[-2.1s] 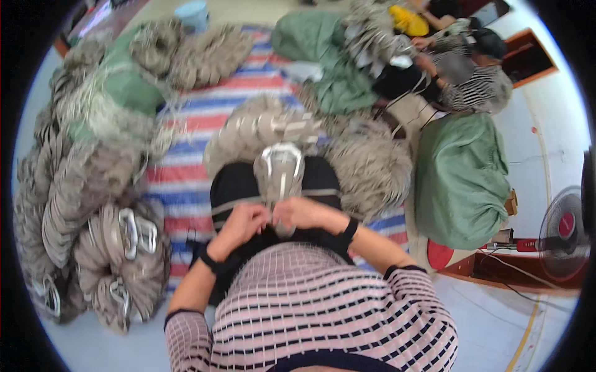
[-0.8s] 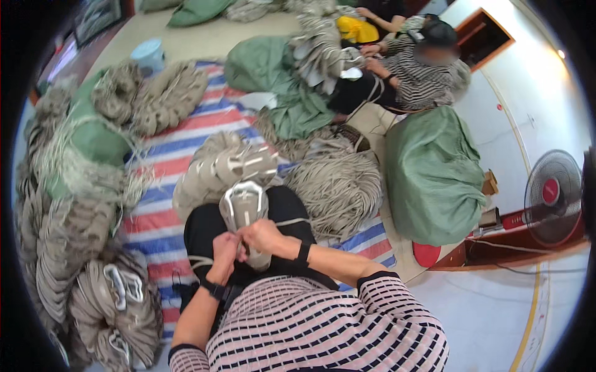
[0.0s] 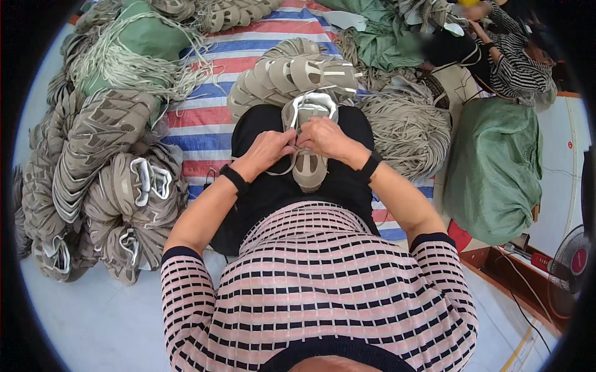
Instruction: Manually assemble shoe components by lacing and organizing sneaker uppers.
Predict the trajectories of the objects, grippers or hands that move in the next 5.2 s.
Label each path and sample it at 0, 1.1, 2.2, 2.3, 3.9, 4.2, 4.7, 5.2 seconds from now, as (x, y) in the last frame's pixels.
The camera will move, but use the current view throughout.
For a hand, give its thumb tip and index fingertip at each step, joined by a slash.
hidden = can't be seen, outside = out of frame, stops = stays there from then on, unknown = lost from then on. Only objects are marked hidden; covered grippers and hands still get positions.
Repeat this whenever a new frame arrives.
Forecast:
beige flat shoelace: (300, 149) (305, 154) (321, 150) (322, 150) (308, 157) stops
left hand: (295, 152)/(292, 141) (299, 154)/(295, 159) (312, 143)/(310, 132) (313, 142)/(311, 132) (303, 146)/(305, 143) (301, 150)/(306, 146) (302, 149)/(311, 145) (305, 151)/(314, 149)
right hand: (304, 145)/(301, 143) (319, 143)/(319, 137) (352, 144)/(346, 160) (349, 141)/(342, 155) (316, 162)/(318, 162) (316, 158)/(318, 160) (316, 157)/(314, 160) (318, 152)/(322, 137)

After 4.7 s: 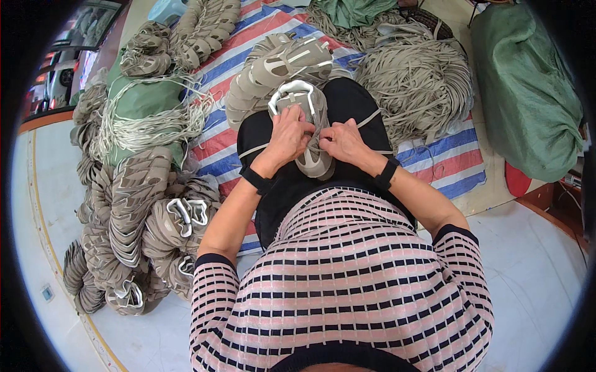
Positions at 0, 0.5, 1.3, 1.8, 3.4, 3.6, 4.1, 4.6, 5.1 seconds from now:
taupe sneaker upper with white lining: (306, 129) (307, 130) (311, 130) (304, 131) (318, 125) (316, 125) (315, 126) (321, 125) (321, 125)
beige flat shoelace: (314, 142) (313, 140) (308, 138) (292, 140) (294, 134) (286, 130) (294, 133) (299, 134) (340, 126)
left hand: (306, 139)/(313, 132) (309, 140)/(317, 135) (298, 117)/(301, 108) (30, 186)/(34, 185) (312, 144)/(294, 137) (278, 128)/(283, 127) (282, 131)/(299, 140) (134, 193)/(133, 198) (130, 205)/(130, 199)
right hand: (323, 141)/(324, 144) (321, 136)/(317, 121) (328, 139)/(329, 132) (331, 138)/(327, 133) (295, 125)/(297, 122) (298, 135)/(297, 129) (296, 124)/(300, 136) (501, 73)/(504, 79) (537, 115)/(534, 109)

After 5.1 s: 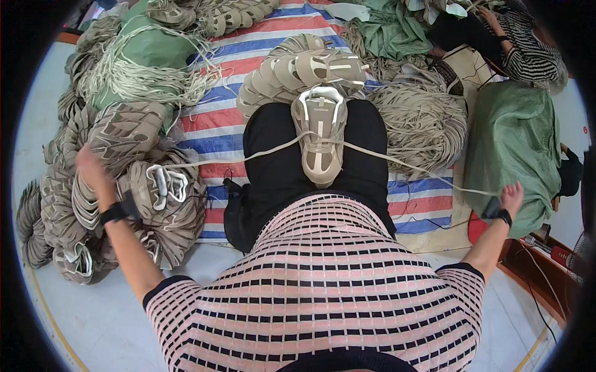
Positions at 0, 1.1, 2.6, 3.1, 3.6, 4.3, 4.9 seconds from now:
taupe sneaker upper with white lining: (320, 136) (314, 134) (313, 137) (315, 135) (312, 136) stops
beige flat shoelace: (321, 141) (305, 139) (334, 139) (336, 137) (335, 139) (312, 142) (321, 145)
left hand: (85, 161)/(87, 154) (298, 140)/(293, 139) (306, 141)/(304, 137) (308, 132)/(308, 132) (323, 135)/(324, 128) (263, 136)/(255, 139) (317, 140)/(323, 136)
right hand: (504, 176)/(503, 172) (314, 133)/(306, 132) (534, 140)/(532, 130) (539, 133)/(537, 124) (441, 106)/(431, 106) (335, 143)/(337, 145) (329, 142)/(331, 143)

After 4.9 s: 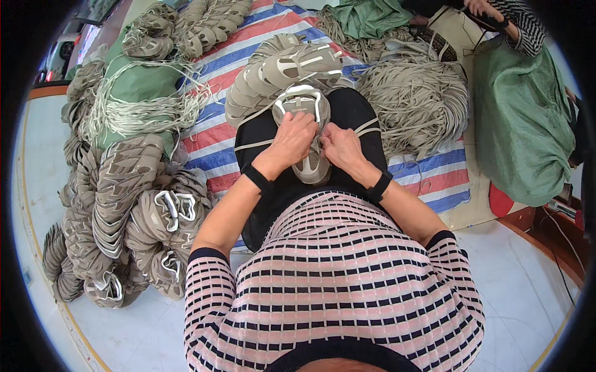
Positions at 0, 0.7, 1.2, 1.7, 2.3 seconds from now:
beige flat shoelace: (315, 142) (315, 141) (315, 143) (293, 136) (302, 133)
left hand: (308, 138)/(312, 133) (310, 141)/(316, 134) (311, 137)/(314, 133) (74, 142)/(73, 145) (89, 146)/(94, 136)
right hand: (323, 138)/(326, 138) (323, 139)/(328, 128) (323, 138)/(320, 116) (327, 134)/(326, 123) (318, 139)/(320, 136)

